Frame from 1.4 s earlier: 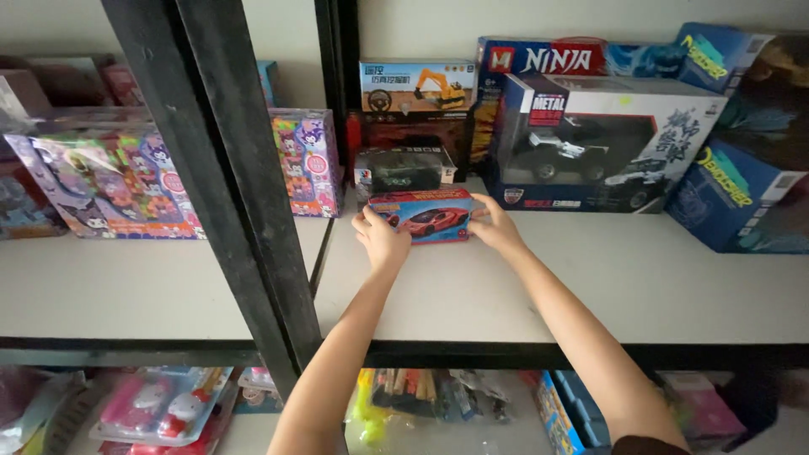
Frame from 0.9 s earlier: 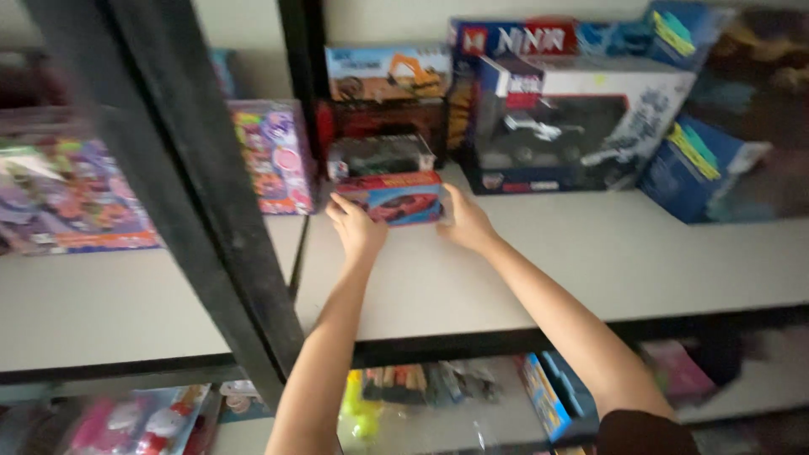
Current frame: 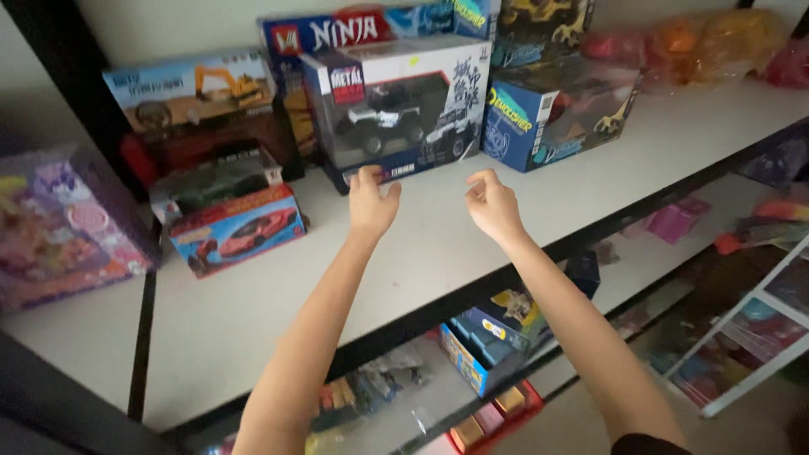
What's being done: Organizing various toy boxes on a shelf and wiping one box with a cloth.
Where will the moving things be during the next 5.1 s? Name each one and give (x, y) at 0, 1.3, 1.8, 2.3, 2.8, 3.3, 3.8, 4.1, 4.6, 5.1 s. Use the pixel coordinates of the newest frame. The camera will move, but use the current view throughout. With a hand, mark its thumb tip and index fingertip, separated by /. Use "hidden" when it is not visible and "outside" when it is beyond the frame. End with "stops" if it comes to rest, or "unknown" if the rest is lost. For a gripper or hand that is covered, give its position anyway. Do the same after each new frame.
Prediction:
white METAL police jeep box: (398, 111) (467, 83) (468, 80) (516, 115) (593, 151) (653, 241) outside outside hidden hidden
left hand: (398, 186)/(383, 174) (396, 133)/(359, 124) (381, 139)/(357, 126) (409, 169)/(364, 159) (456, 202)/(415, 165) (464, 363)/(398, 322) unknown
right hand: (471, 192)/(472, 181) (490, 97)/(497, 92) (496, 94)/(498, 90) (564, 119)/(560, 109) (604, 148)/(608, 122) (637, 204)/(634, 155) (541, 333)/(530, 242) outside/(466, 368) outside outside

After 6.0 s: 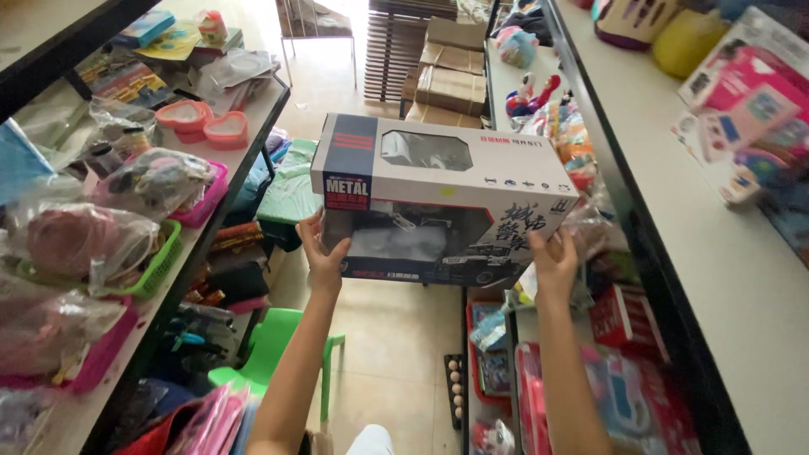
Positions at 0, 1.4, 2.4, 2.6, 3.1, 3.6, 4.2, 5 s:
white METAL police jeep box: (440, 202) (453, 100) (442, 135) (443, 137) (457, 119) (457, 119) (457, 119) hidden
left hand: (350, 238)/(323, 216) (397, 105)/(386, 107) (391, 154)/(389, 162) (393, 152)/(388, 162) (416, 116)/(407, 118) (478, 85)/(485, 84) (566, 95)/(591, 93) (604, 173)/(646, 182)
right hand: (526, 238)/(551, 219) (518, 108)/(513, 128) (489, 142)/(491, 149) (489, 147)/(491, 153) (486, 133)/(500, 137) (514, 104)/(530, 105) (583, 107)/(615, 114) (587, 198)/(624, 229)

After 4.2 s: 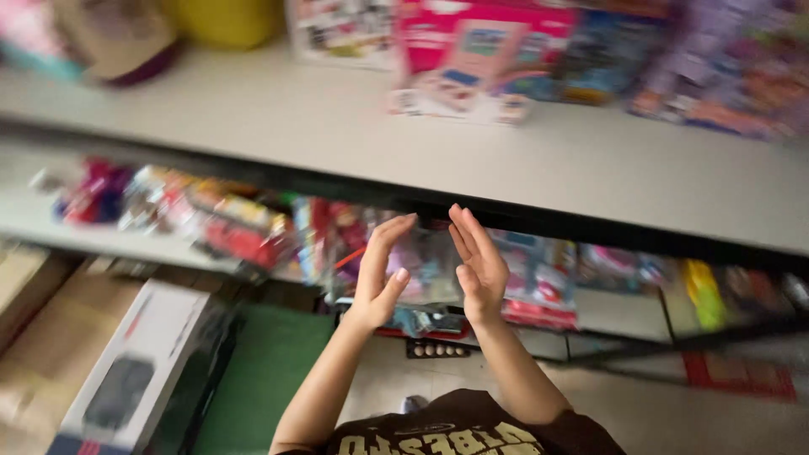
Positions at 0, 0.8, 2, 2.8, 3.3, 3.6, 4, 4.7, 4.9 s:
left hand: (411, 272)/(411, 221) (735, 367)/(776, 327) outside outside outside outside outside outside outside
right hand: (462, 262)/(468, 210) (789, 423)/outside outside outside outside outside outside outside outside

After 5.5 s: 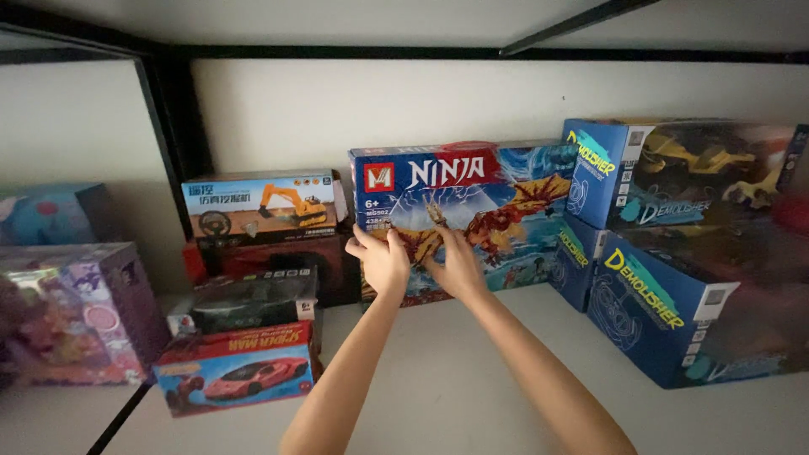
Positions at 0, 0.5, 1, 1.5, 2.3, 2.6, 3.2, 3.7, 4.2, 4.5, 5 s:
blue Ninja dragon set box: (463, 221) (460, 224) (464, 278) (444, 337) outside hidden hidden hidden hidden hidden hidden
left hand: (392, 230)/(350, 227) (417, 270)/(378, 250) (464, 366)/(389, 309) outside unknown
right hand: (426, 261)/(439, 227) (419, 260)/(450, 230) (476, 325)/(493, 289) (464, 437)/(491, 381) outside unknown

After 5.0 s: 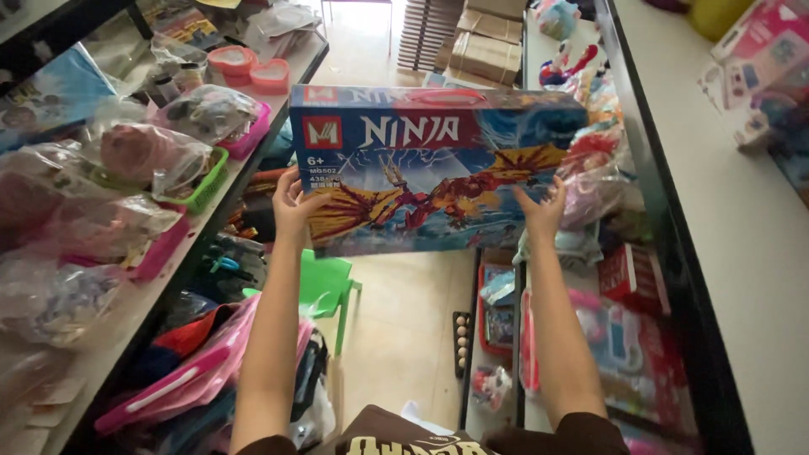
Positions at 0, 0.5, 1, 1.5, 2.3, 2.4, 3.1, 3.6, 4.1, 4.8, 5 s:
blue Ninja dragon set box: (432, 173) (428, 120) (409, 89) (434, 91) (457, 113) (458, 113) (484, 74) (491, 29) (491, 29) hidden hidden
left hand: (330, 196)/(309, 166) (342, 140)/(325, 124) (297, 107)/(301, 114) (342, 84)/(357, 100) (383, 114)/(388, 125) (386, 112)/(391, 123) (428, 81)/(426, 78) (480, 34)/(484, 24) outside (569, 89)/(615, 108) (547, 130)/(591, 151)
right hand: (513, 189)/(547, 171) (505, 131)/(530, 121) (510, 88)/(501, 97) (525, 98)/(510, 118) (529, 112)/(524, 137) (530, 116)/(524, 139) (517, 87)/(540, 90) (529, 52)/(550, 58) (584, 16)/(617, 27) (534, 109)/(583, 146) (496, 156)/(535, 209)

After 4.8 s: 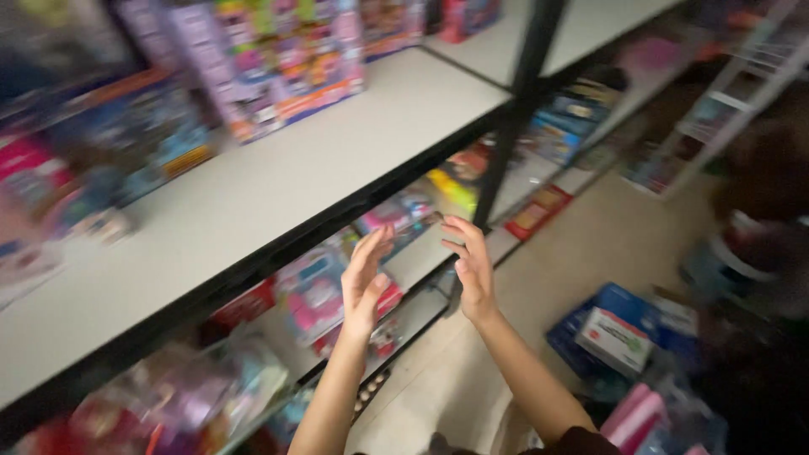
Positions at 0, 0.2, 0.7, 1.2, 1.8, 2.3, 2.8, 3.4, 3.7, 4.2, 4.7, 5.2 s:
left hand: (385, 274)/(383, 229) (464, 244)/(467, 204) (637, 141)/(639, 109) (674, 74)/(674, 46) outside outside outside outside outside outside outside outside
right hand: (460, 262)/(454, 218) (530, 243)/(526, 207) (710, 156)/(704, 133) (737, 98)/(734, 81) (740, 13)/(740, 1) outside outside outside outside outside outside outside

